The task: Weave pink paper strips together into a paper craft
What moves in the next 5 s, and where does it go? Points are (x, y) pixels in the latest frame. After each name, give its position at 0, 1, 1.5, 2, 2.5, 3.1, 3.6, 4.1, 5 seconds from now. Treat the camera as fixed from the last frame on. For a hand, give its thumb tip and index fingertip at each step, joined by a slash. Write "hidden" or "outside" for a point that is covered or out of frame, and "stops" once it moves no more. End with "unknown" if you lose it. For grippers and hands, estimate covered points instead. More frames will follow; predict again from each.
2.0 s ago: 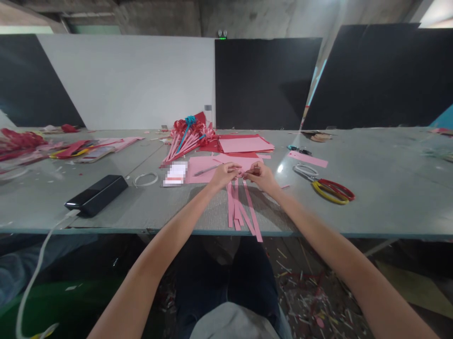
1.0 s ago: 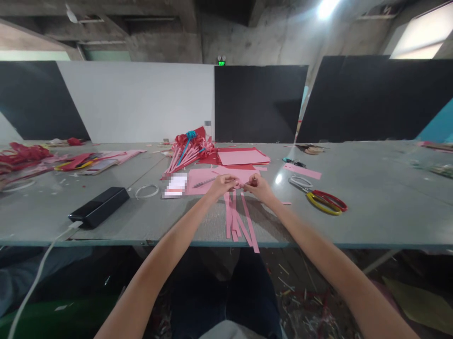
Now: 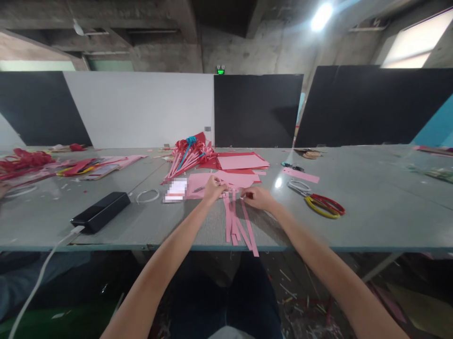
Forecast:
pink woven paper piece: (226, 187) (238, 190) stops
long pink paper strip: (248, 225) (259, 216) (261, 216) (261, 216) (261, 215) (259, 214) (263, 217) stops
left hand: (228, 186)/(221, 182) (236, 188)/(238, 189) (237, 189)/(237, 189) (239, 189)/(240, 192) (239, 190)/(240, 193) (239, 187)/(239, 190) (238, 188)/(237, 193) (237, 191)/(238, 189) (237, 192)/(239, 192)
right hand: (244, 198)/(241, 197) (243, 192)/(241, 191) (240, 190)/(243, 185) (241, 190)/(244, 184) (240, 191)/(243, 185) (239, 188)/(245, 187) (239, 191)/(241, 194) (242, 190)/(241, 192) (244, 194)/(242, 195)

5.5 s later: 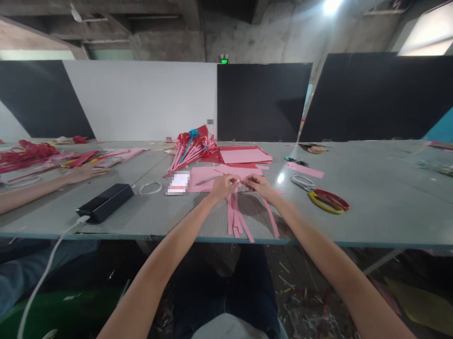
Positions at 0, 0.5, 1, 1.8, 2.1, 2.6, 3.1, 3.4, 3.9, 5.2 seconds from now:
long pink paper strip: (268, 207) (270, 205) (264, 200) (260, 193) (257, 196) (262, 209) (257, 212) stops
left hand: (237, 182)/(237, 185) (238, 185)/(237, 187) (239, 185)/(235, 178) (236, 183)/(237, 180) (235, 180)/(235, 172) (234, 184)/(239, 182) stops
right hand: (244, 181)/(246, 184) (245, 181)/(242, 180) (247, 180)/(246, 178) (277, 153)/(272, 155) (328, 135)/(328, 133) (247, 178)/(245, 177) (244, 181)/(244, 177) stops

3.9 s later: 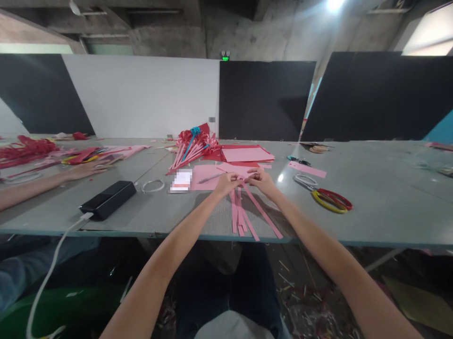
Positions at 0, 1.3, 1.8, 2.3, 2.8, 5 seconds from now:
pink woven paper piece: (242, 180) (241, 179) (242, 179) (242, 179) (242, 179) (237, 172)
long pink paper strip: (263, 212) (262, 211) (263, 211) (266, 213) (265, 213) (257, 198)
left hand: (243, 182)/(242, 182) (242, 181)/(241, 181) (243, 181)/(242, 181) (243, 179)/(242, 183) (241, 180)/(242, 179) (237, 168)/(233, 168)
right hand: (246, 180)/(248, 173) (246, 179)/(248, 173) (247, 180)/(248, 174) (246, 181)/(247, 175) (245, 181)/(246, 175) (240, 182)/(242, 182)

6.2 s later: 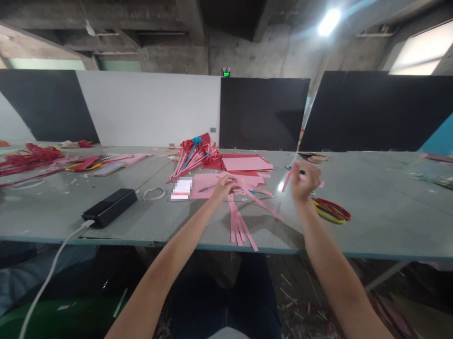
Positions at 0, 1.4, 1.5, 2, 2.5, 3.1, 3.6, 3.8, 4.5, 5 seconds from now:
pink woven paper piece: (236, 184) (241, 188) (241, 188) (241, 191) (241, 192) (242, 191) (242, 191) (242, 191) (240, 187) (241, 188)
long pink paper strip: (263, 204) (265, 215) (265, 215) (264, 215) (264, 215) (266, 219) (265, 220) (264, 220) (256, 219) (257, 221)
left hand: (235, 184)/(237, 181) (240, 188)/(241, 187) (240, 188)/(242, 188) (239, 193)/(242, 193) (240, 192)/(242, 194) (240, 191)/(243, 194) (242, 190)/(242, 194) (241, 190)/(241, 193) (239, 186)/(242, 188) (241, 186)/(242, 187)
right hand: (293, 165)/(291, 165) (244, 188)/(248, 182) (244, 189)/(247, 182) (247, 192)/(242, 182) (247, 193)/(242, 180) (247, 192)/(243, 178) (245, 191)/(244, 178) (245, 192)/(243, 179) (243, 191)/(243, 177) (246, 189)/(244, 190)

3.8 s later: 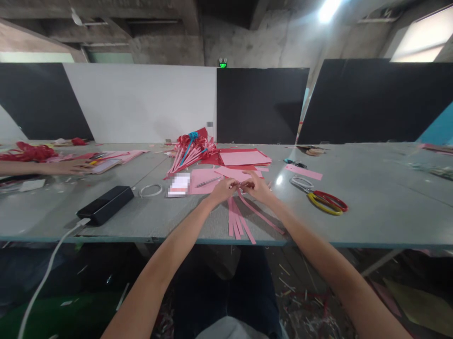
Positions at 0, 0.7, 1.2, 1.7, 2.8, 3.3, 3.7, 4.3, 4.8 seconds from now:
right hand: (242, 187)/(240, 174) (240, 186)/(241, 172) (243, 184)/(241, 185) (242, 187)/(240, 190) stops

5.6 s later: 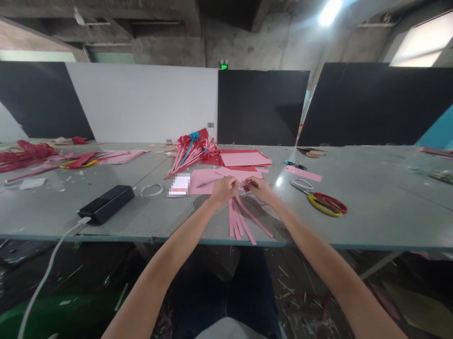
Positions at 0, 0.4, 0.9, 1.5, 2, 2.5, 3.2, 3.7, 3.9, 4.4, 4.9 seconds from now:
long pink paper strip: (254, 218) (254, 218) (246, 218) (231, 215) (214, 215) stops

